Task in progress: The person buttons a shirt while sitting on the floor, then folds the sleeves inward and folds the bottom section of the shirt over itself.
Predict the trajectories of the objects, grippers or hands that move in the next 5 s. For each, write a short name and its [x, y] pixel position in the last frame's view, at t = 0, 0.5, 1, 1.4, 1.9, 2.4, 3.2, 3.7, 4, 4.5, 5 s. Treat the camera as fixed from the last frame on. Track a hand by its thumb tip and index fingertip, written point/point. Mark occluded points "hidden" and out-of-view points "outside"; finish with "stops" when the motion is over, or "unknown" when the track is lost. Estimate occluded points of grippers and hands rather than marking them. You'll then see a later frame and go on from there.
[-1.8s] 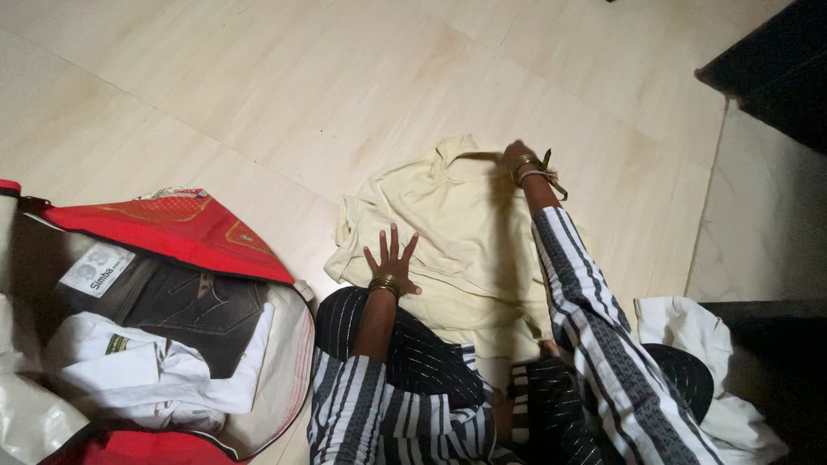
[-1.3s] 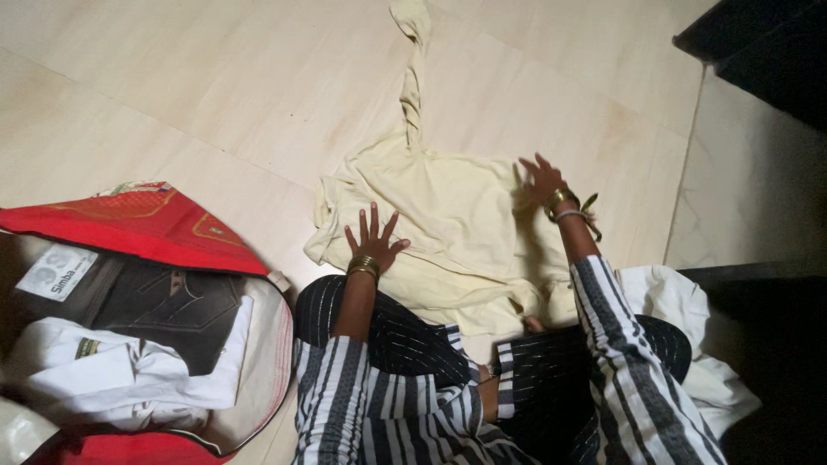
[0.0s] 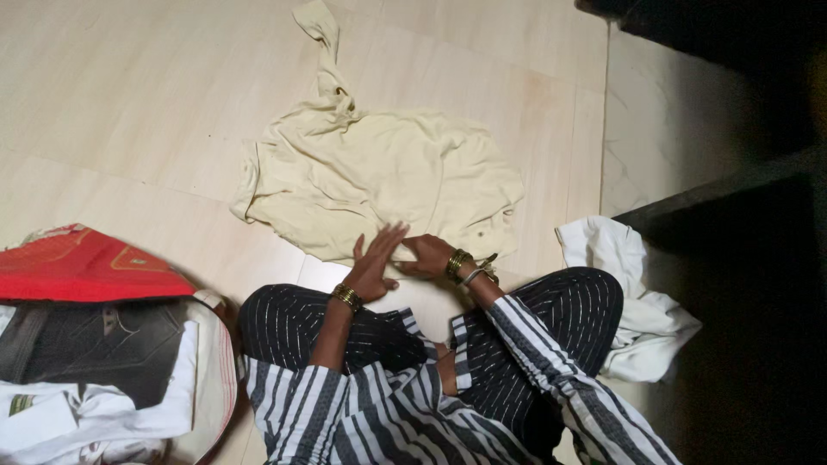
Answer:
pale yellow long-sleeved shirt: [384, 181] [380, 174] [386, 185] [392, 224] [401, 208] [399, 210] [404, 207] [384, 218] [383, 210] [373, 209] [381, 211]
left hand: [392, 276]/[401, 223] [266, 293]/[249, 266] [224, 310]/[218, 265] [266, 314]/[282, 282] [304, 176]/[266, 126] [326, 225]/[315, 224] [293, 202]/[278, 197] [216, 213]/[215, 211] [317, 219]/[306, 221] [257, 193]/[245, 195] [296, 211]/[285, 218]
right hand: [404, 269]/[412, 257] [481, 222]/[512, 209] [538, 210]/[550, 195] [527, 258]/[526, 244] [528, 232]/[530, 234] [504, 231]/[512, 214] [500, 239]/[500, 215] [508, 222]/[504, 214] [506, 229]/[509, 216] [505, 227]/[518, 212] [494, 224]/[496, 209]

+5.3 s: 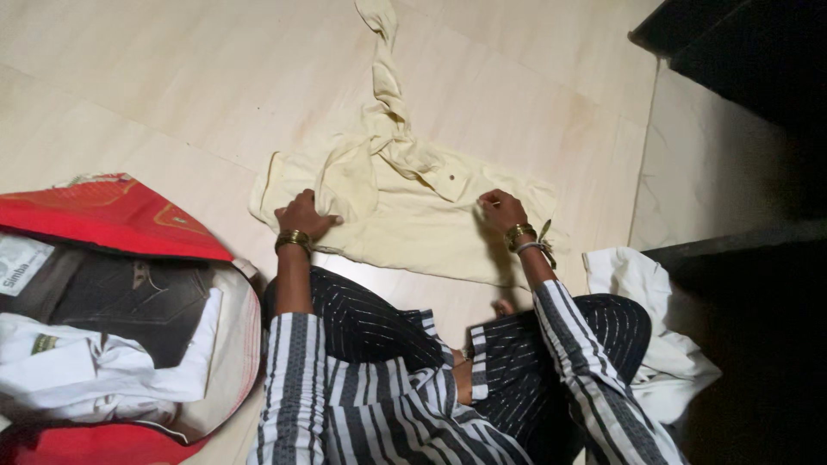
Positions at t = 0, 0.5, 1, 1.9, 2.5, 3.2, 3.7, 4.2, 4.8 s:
pale yellow long-sleeved shirt: [407, 213] [411, 212] [402, 211] [404, 212] [399, 206] stops
left hand: [340, 220]/[313, 201] [307, 195]/[303, 188] [300, 189]/[298, 185] [317, 177]/[310, 175] [279, 214]/[287, 210] [322, 220]/[309, 202] [300, 184]/[294, 177] [315, 203]/[326, 188] [364, 264]/[361, 201]
right hand: [479, 203]/[483, 201] [477, 145]/[473, 136] [522, 212]/[518, 207] [540, 180]/[545, 166] [522, 265]/[518, 260] [506, 258]/[511, 241] [515, 249]/[527, 239] [538, 253]/[542, 254] [377, 216]/[389, 194]

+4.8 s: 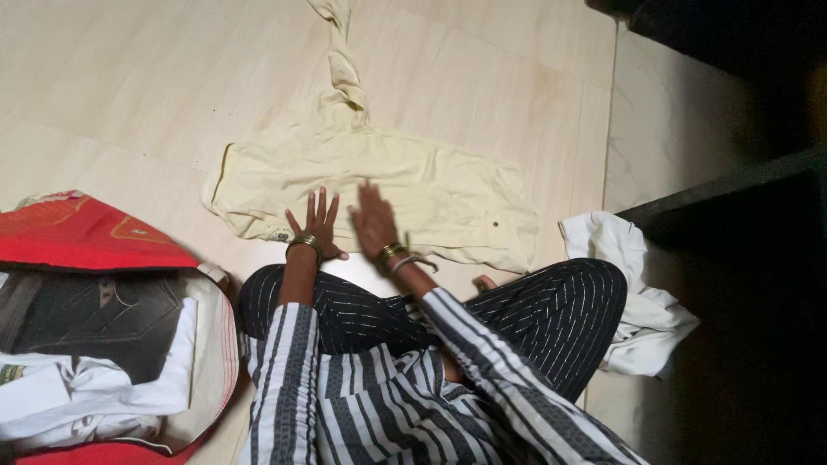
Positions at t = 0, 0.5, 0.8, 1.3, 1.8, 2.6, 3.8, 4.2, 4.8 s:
pale yellow long-sleeved shirt: [372, 194] [374, 199] [378, 200] [379, 210] [379, 210] [377, 196] stops
left hand: [346, 260]/[336, 197] [355, 268]/[340, 200] [357, 273]/[347, 209] [382, 257]/[378, 219] [380, 289]/[371, 221] [374, 291]/[372, 219] [378, 290]/[377, 219] [381, 279]/[372, 222] [326, 202]/[298, 179]
right hand: [353, 211]/[363, 187] [445, 213]/[471, 200] [472, 213]/[496, 204] [365, 175]/[362, 160] [349, 141]/[352, 119] [365, 79]/[363, 75] [437, 175]/[452, 149] [509, 178]/[544, 178] [461, 188]/[487, 171]

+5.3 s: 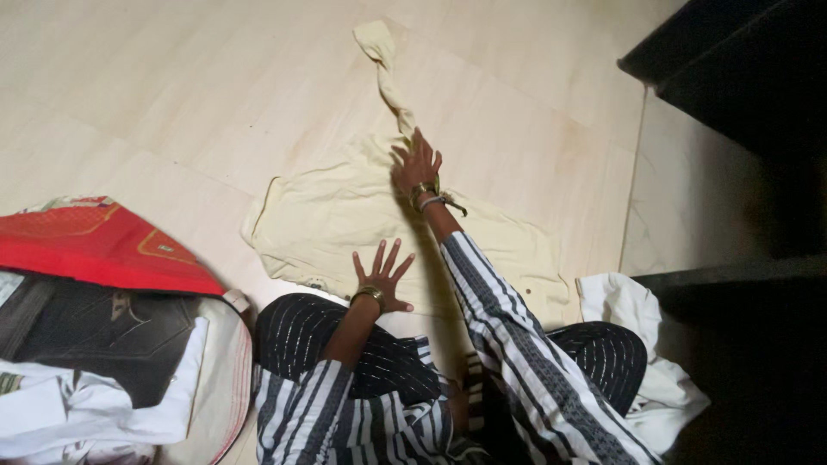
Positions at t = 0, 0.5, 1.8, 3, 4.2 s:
pale yellow long-sleeved shirt: [408, 242] [405, 241] [400, 255] [403, 275] [397, 292]
left hand: [412, 313]/[413, 255] [417, 314]/[420, 252] [395, 264]/[361, 207] [327, 369]/[335, 334] [331, 333]/[351, 302]
right hand: [394, 169]/[395, 149] [411, 143]/[402, 149] [425, 214]/[422, 210] [503, 230]/[500, 217] [501, 299]/[503, 251]

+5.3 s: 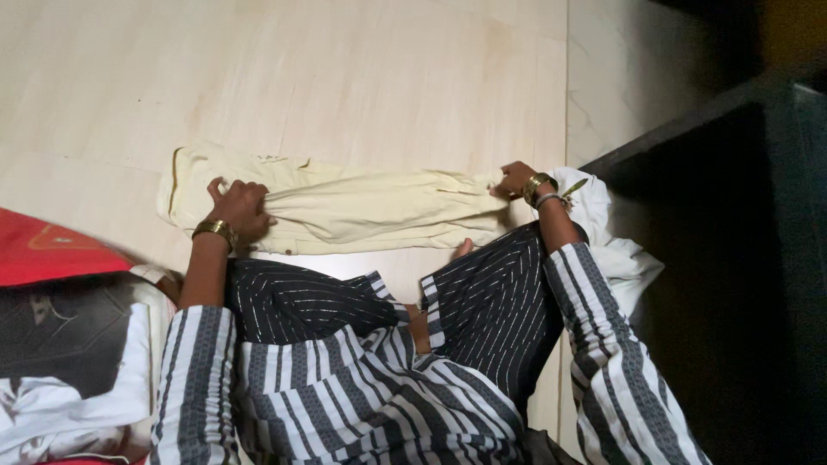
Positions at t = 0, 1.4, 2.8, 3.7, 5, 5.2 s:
pale yellow long-sleeved shirt: [351, 209] [338, 213] [349, 208] [333, 204] [340, 194] [339, 195]
left hand: [271, 221]/[261, 207] [272, 168]/[248, 150] [272, 192]/[211, 165] [228, 196]/[190, 206] [275, 192]/[284, 195] [269, 192]/[278, 195]
right hand: [488, 188]/[499, 174] [493, 210]/[492, 202] [479, 216]/[486, 189] [501, 136]/[479, 152] [488, 136]/[472, 151] [487, 136]/[471, 150]

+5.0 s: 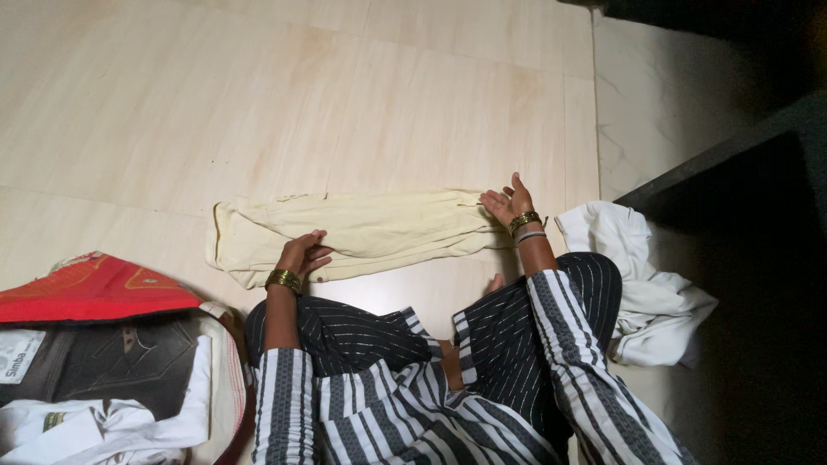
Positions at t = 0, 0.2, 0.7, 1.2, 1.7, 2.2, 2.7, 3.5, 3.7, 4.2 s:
left hand: [316, 232]/[324, 234] [311, 231]/[319, 235] [283, 231]/[289, 228] [289, 228]/[297, 224] [297, 227]/[302, 227] [306, 222]/[309, 216] [311, 232]/[307, 223] [309, 245]/[310, 240] [302, 236]/[298, 241] [357, 240]/[345, 211]
right hand: [516, 173]/[502, 187] [515, 173]/[500, 187] [520, 175]/[502, 188] [486, 186]/[490, 183] [482, 225]/[479, 214] [484, 211]/[483, 206] [482, 221]/[479, 213] [502, 223]/[494, 223] [496, 206]/[493, 201] [420, 222]/[431, 194]

